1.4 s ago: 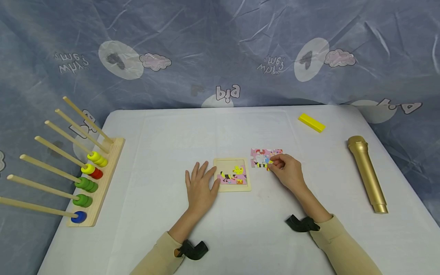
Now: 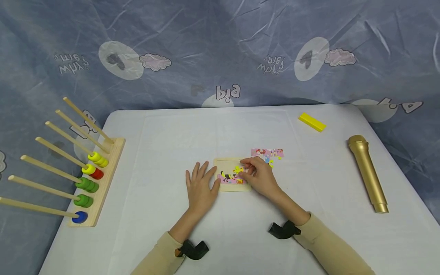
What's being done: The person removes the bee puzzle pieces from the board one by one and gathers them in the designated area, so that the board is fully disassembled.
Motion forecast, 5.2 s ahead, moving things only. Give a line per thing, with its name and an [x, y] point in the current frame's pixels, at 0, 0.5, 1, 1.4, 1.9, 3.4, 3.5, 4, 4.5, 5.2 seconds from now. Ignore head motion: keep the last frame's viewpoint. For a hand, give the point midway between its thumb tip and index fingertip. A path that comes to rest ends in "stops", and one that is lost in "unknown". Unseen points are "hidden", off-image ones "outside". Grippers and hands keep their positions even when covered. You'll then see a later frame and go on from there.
puzzle piece with yellow bee face: [240, 170] [240, 170] [240, 170] [240, 170] [240, 169] [269, 146] [277, 145] [287, 158] [281, 163] [278, 163]
right hand: [245, 169] [246, 171] [246, 172] [246, 172] [247, 169] [279, 143] [287, 143] [297, 155] [291, 160] [288, 162]

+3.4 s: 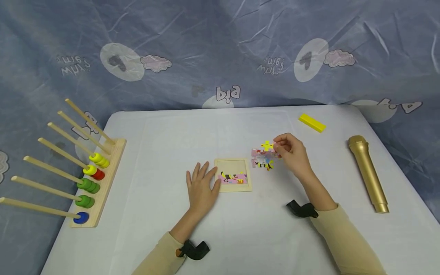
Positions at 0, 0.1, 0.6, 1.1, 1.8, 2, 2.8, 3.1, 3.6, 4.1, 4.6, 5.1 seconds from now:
puzzle piece with yellow bee face: [269, 146] [277, 145] [287, 158] [281, 163] stops
right hand: [279, 144] [287, 143] [297, 155] [291, 161] [288, 162] [288, 163] [287, 164] [287, 164] [288, 164] [288, 154] [247, 161] [230, 174]

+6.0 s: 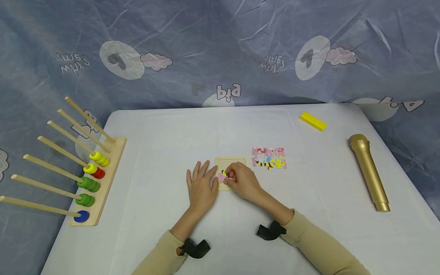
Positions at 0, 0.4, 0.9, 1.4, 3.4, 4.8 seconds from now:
pink corner puzzle piece with bee tail: [223, 176] [223, 176] [226, 169] [252, 160] [259, 171] hidden
right hand: [231, 178] [232, 179] [235, 170] [260, 159] [268, 170] [247, 172]

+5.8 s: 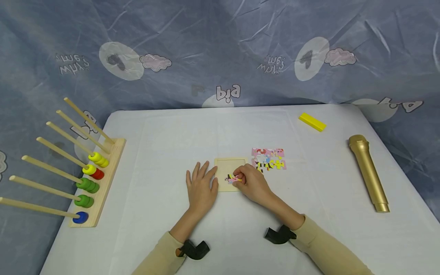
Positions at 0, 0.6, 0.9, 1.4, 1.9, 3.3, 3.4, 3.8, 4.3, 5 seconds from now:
pink edge puzzle piece with bee stripes: [232, 179] [232, 179] [233, 178] [233, 173] [261, 163] [270, 173] stops
right hand: [239, 180] [240, 180] [240, 179] [243, 172] [270, 162] [280, 171] stops

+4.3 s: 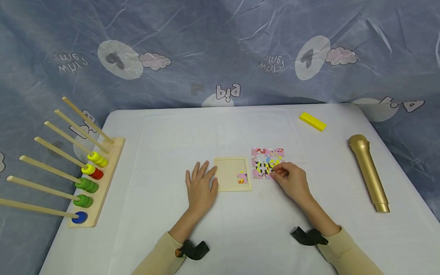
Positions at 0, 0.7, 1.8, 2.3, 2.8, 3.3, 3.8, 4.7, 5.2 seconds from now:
pink corner puzzle piece with orange honey pot: [243, 178] [243, 178] [243, 178] [242, 178] [243, 179] [242, 179] [243, 180] [283, 164] [286, 173]
right hand: [278, 173] [278, 172] [251, 174] [249, 178] [249, 179] [249, 180] [251, 180] [291, 161] [294, 169]

